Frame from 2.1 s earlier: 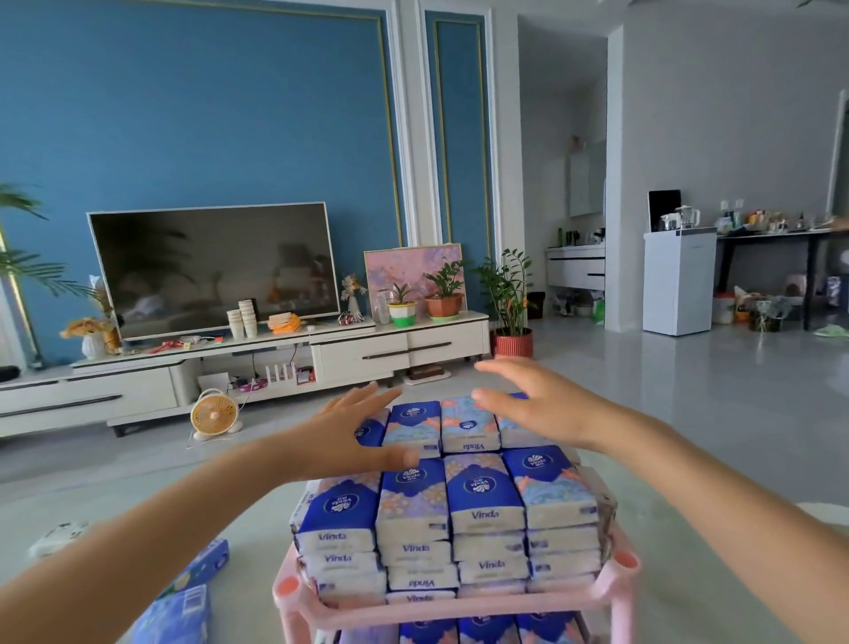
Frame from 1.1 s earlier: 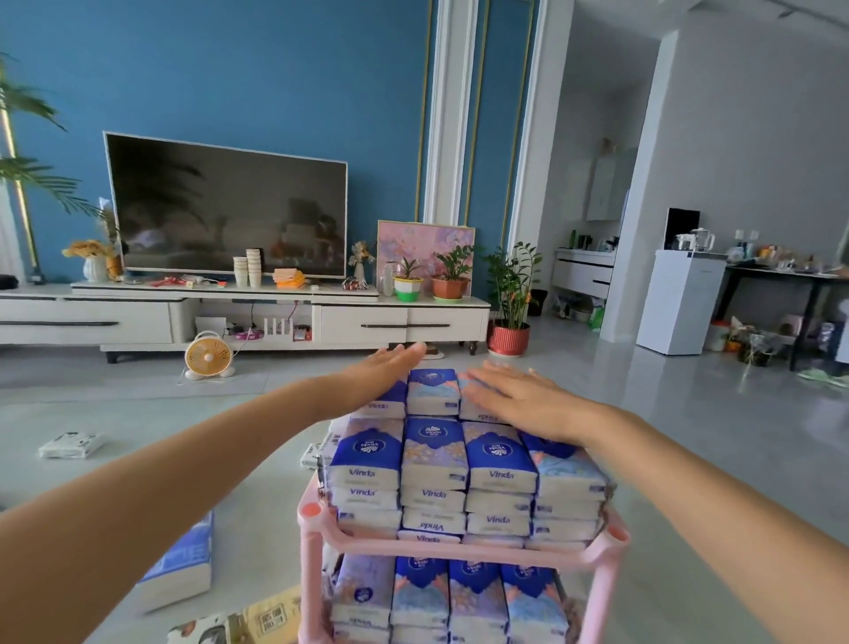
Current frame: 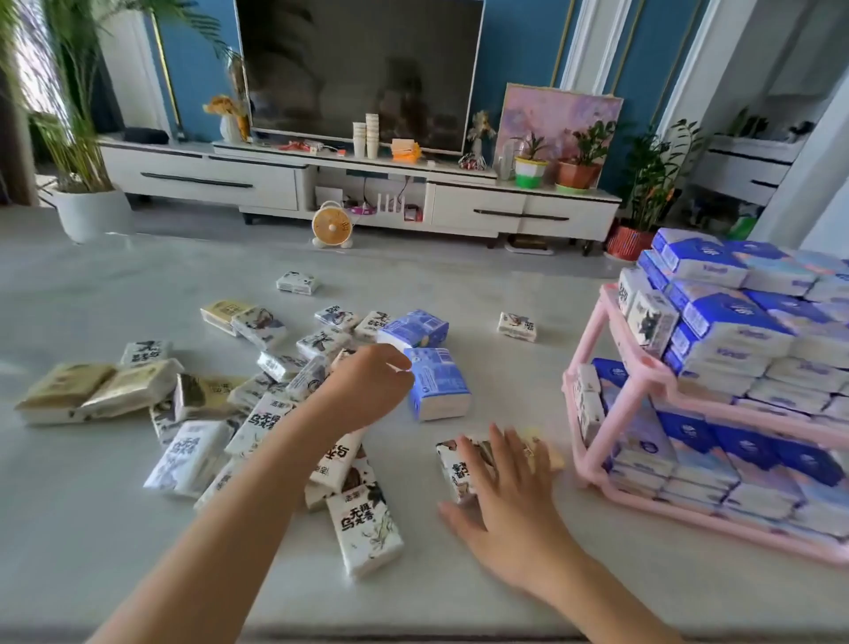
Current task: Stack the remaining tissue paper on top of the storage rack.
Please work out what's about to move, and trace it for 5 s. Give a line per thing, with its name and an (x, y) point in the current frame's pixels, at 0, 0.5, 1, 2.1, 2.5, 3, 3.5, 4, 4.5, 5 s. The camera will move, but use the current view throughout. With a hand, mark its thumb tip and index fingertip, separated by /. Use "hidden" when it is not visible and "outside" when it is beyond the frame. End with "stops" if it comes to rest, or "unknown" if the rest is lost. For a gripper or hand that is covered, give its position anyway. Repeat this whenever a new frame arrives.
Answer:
gold tissue pack: (541, 457) (471, 454) (480, 443) (811, 285) (846, 275) outside (783, 287) (768, 286) (759, 286) (749, 289)
gold tissue pack: (210, 394) (210, 394) hidden (785, 151) outside outside outside outside outside outside
left hand: (405, 369)/(410, 360) (321, 441)/(335, 394) (224, 411)/(246, 364) (737, 220)/(783, 118) outside outside (789, 299)/(789, 242) (769, 295)/(764, 233) (775, 312)/(753, 243) (754, 320)/(739, 262)
right hand: (443, 482)/(466, 473) (450, 512)/(446, 425) (465, 471)/(479, 406) (831, 338)/(806, 251) outside outside outside (846, 323)/outside (847, 326)/outside (847, 324)/outside

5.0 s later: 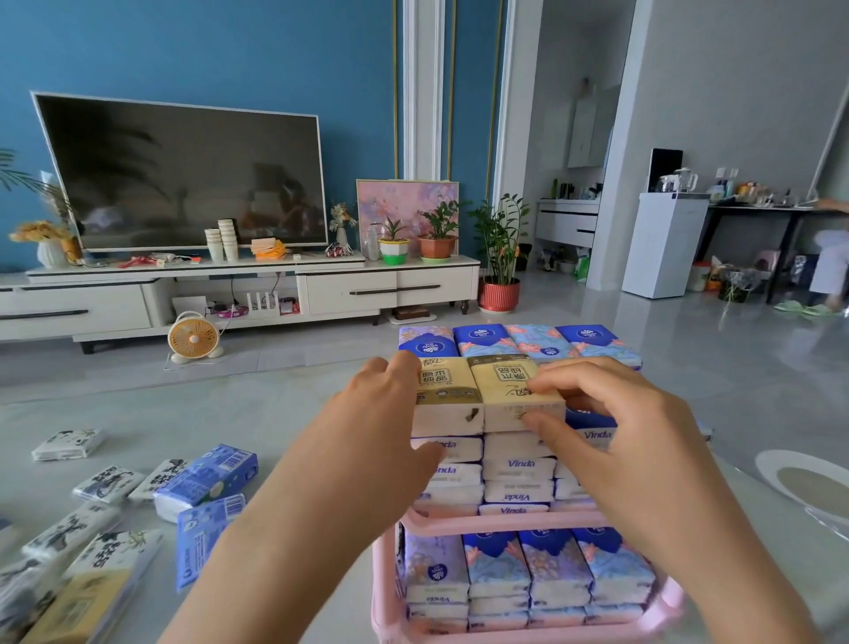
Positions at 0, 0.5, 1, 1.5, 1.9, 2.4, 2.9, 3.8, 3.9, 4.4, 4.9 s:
gold tissue pack: (80, 604) (80, 604) (80, 604) (72, 612) (70, 605) (335, 424) (639, 377) stops
gold tissue pack: outside outside outside outside outside (40, 367) (531, 304) (668, 338) (734, 326) (683, 386) (659, 385)
left hand: (451, 429)/(432, 368) (271, 435)/(237, 391) outside outside outside (95, 350)/(71, 332) (564, 329)/(533, 270) (725, 359)/(629, 268) (690, 365)/(636, 290) (569, 340)/(535, 290) (492, 326)/(455, 299)
right hand: (521, 419)/(517, 388) (289, 496)/(269, 477) outside/(89, 635) outside/(32, 594) outside/(25, 583) (329, 550)/(333, 426) (637, 426)/(613, 355) (684, 407)/(675, 323) (739, 378)/(739, 308) (705, 397)/(678, 348) (667, 391)/(658, 355)

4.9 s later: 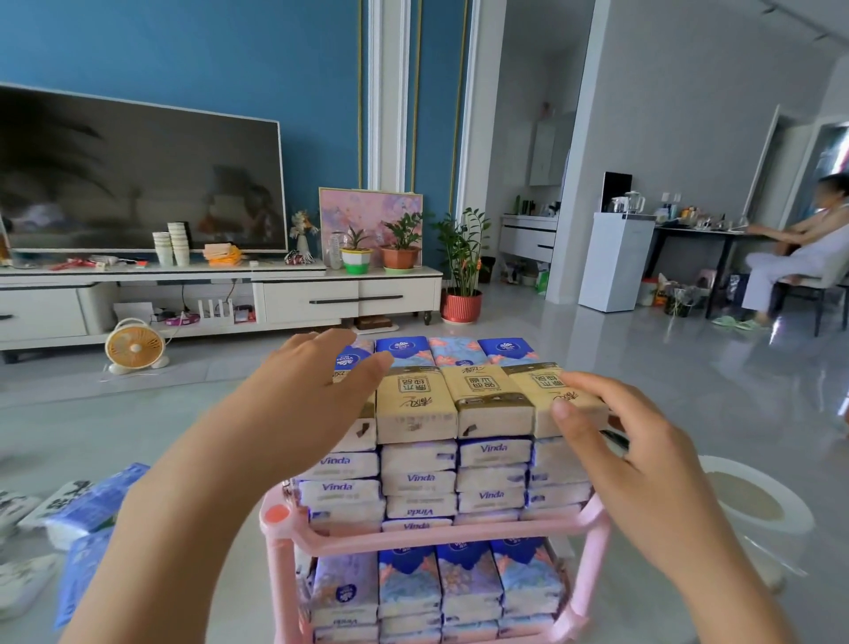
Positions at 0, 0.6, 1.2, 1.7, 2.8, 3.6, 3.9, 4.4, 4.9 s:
gold tissue pack: outside outside outside outside outside outside outside outside (170, 216)
left hand: (389, 339)/(365, 311) (382, 332)/(371, 313) (362, 328)/(369, 315) (384, 341)/(381, 357) outside outside outside outside outside
right hand: (554, 404)/(552, 369) (562, 396)/(559, 362) (435, 343)/(436, 321) (433, 355)/(434, 334) outside outside outside outside (84, 218)/(159, 198)

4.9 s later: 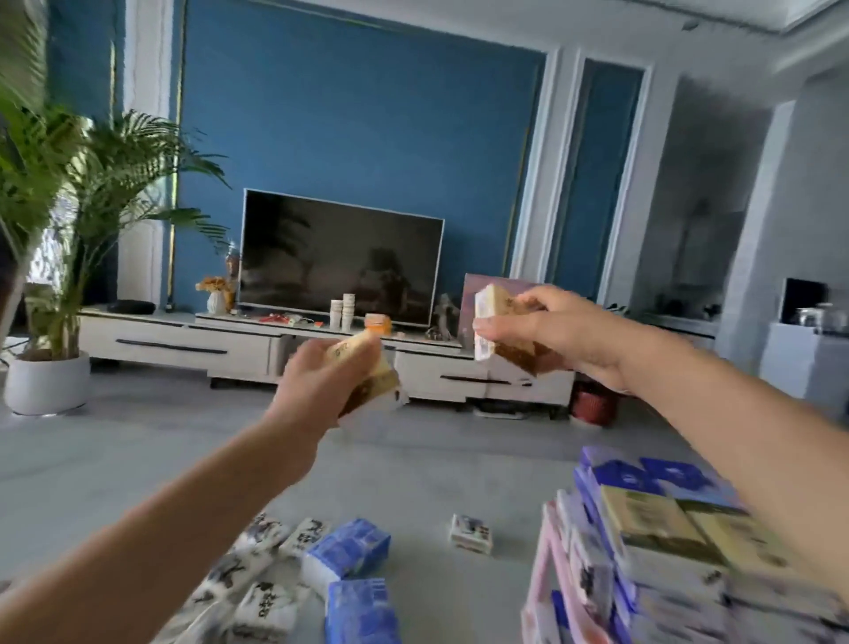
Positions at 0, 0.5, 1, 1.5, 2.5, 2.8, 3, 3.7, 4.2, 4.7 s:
gold tissue pack: (363, 370) (618, 433) (622, 454) stops
gold tissue pack: (504, 328) (689, 452) (697, 468) stops
white illustrated tissue pack: outside outside outside outside outside outside outside outside outside (848, 440)
white illustrated tissue pack: outside outside outside outside outside outside outside outside outside (654, 472)
left hand: (380, 337)/(366, 349) (634, 401)/(606, 420) (616, 398)/(606, 433) (584, 412)/(565, 410) (472, 537)/(486, 558) outside/(275, 630) outside outside outside (775, 543)/(603, 477)
right hand: (469, 330)/(492, 312) (640, 438)/(668, 441) (686, 487)/(641, 424) (747, 471)/(717, 427) outside/(693, 587) outside outside outside outside outside/(812, 414)

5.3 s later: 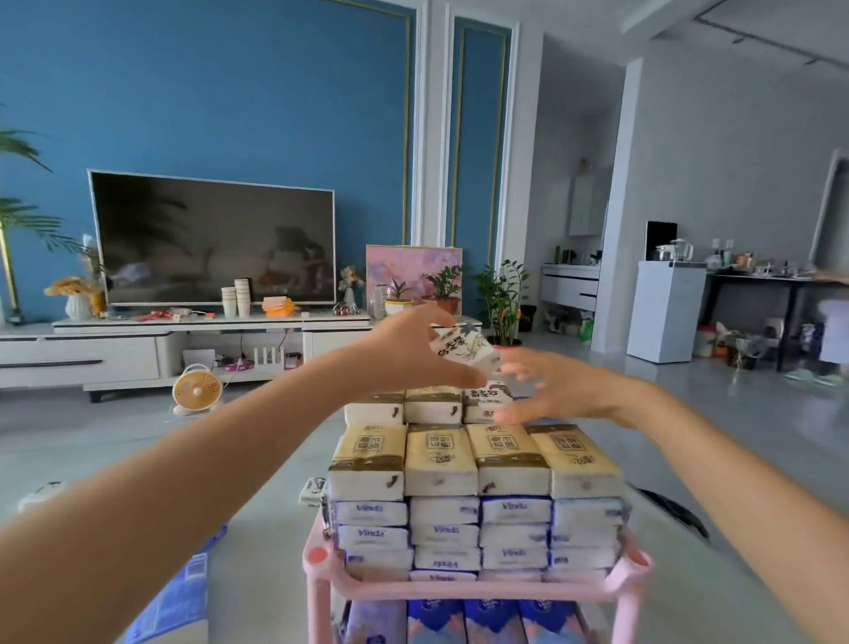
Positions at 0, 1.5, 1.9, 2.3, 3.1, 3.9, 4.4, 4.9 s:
white illustrated tissue pack: (464, 351) (537, 401) hidden hidden hidden (490, 392) stops
white tissue pack with dark flower print: outside outside outside outside outside (363, 448) (356, 433) (365, 433)
white tissue pack with brown illustration: outside outside outside outside outside (432, 434) (418, 439) (417, 431)
left hand: (490, 378)/(463, 318) (381, 337)/(393, 382) (160, 487)/(178, 495) outside outside (401, 455)/(382, 359) (366, 427)/(364, 388) (368, 421)/(362, 380)
right hand: (488, 419)/(481, 352) (535, 413)/(517, 378) (351, 436)/(338, 399) outside outside (411, 441)/(449, 418) (425, 446)/(436, 425) (414, 445)/(427, 415)

